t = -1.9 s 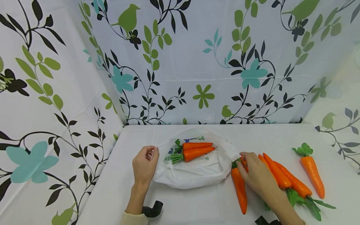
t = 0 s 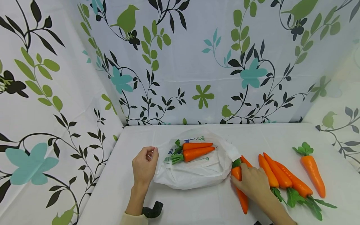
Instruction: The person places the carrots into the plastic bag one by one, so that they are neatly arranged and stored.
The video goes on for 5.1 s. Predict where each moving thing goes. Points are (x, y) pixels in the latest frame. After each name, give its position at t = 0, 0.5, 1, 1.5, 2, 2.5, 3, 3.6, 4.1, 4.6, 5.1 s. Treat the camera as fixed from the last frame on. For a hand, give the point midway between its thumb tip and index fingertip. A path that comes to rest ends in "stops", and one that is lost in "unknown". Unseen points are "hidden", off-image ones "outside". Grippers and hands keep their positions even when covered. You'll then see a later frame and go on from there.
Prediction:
orange carrot with broad leaves: (240, 189) (242, 185) (244, 181) (246, 177) (247, 167) (245, 156) (237, 150) (220, 146) (206, 144) (192, 153) (194, 156)
right hand: (234, 173) (237, 169) (239, 165) (241, 161) (242, 156) (241, 150) (233, 145) (215, 143) (202, 145) (189, 154) (189, 157)

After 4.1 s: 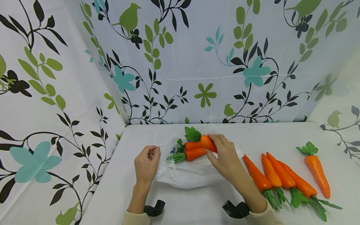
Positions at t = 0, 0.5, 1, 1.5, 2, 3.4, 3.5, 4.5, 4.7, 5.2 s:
orange carrot with broad leaves: (209, 144) (195, 152) (196, 155) (196, 159) (196, 161) (196, 162) (196, 162) (197, 161) (200, 161) (200, 161)
right hand: (204, 144) (191, 153) (191, 156) (192, 160) (192, 161) (197, 161) (197, 161) (197, 159) (199, 156) (206, 148)

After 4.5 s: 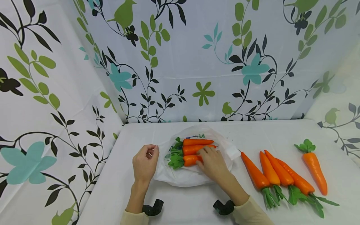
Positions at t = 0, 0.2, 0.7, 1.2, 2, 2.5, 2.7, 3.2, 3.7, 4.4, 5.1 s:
orange carrot with thin green stalks: (255, 173) (255, 173) (255, 173) (255, 173) (255, 173) (255, 173) (255, 173) (255, 173) (255, 173) (250, 176) (248, 179)
right hand: (195, 158) (197, 155) (204, 147) (215, 141) (226, 136) (231, 139) (234, 141) (238, 149) (238, 157) (239, 168) (237, 169)

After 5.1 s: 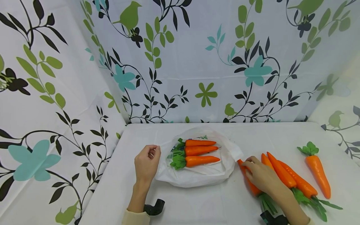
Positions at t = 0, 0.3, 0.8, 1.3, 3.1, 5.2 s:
orange carrot with thin green stalks: (250, 179) (251, 180) (252, 181) (246, 185) (239, 194) (219, 159)
right hand: (240, 170) (239, 173) (242, 174) (238, 178) (235, 196) (214, 161)

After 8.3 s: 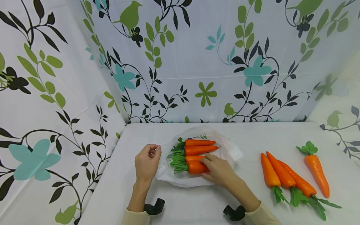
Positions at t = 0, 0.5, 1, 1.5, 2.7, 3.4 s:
right hand: (198, 168) (198, 170) (197, 171) (198, 171) (210, 156) (228, 146)

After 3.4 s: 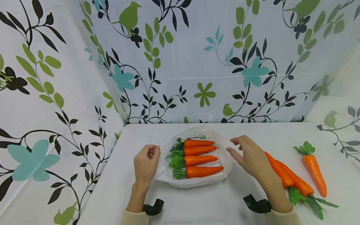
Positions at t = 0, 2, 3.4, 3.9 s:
right hand: (227, 146) (255, 155) (259, 166) (257, 168)

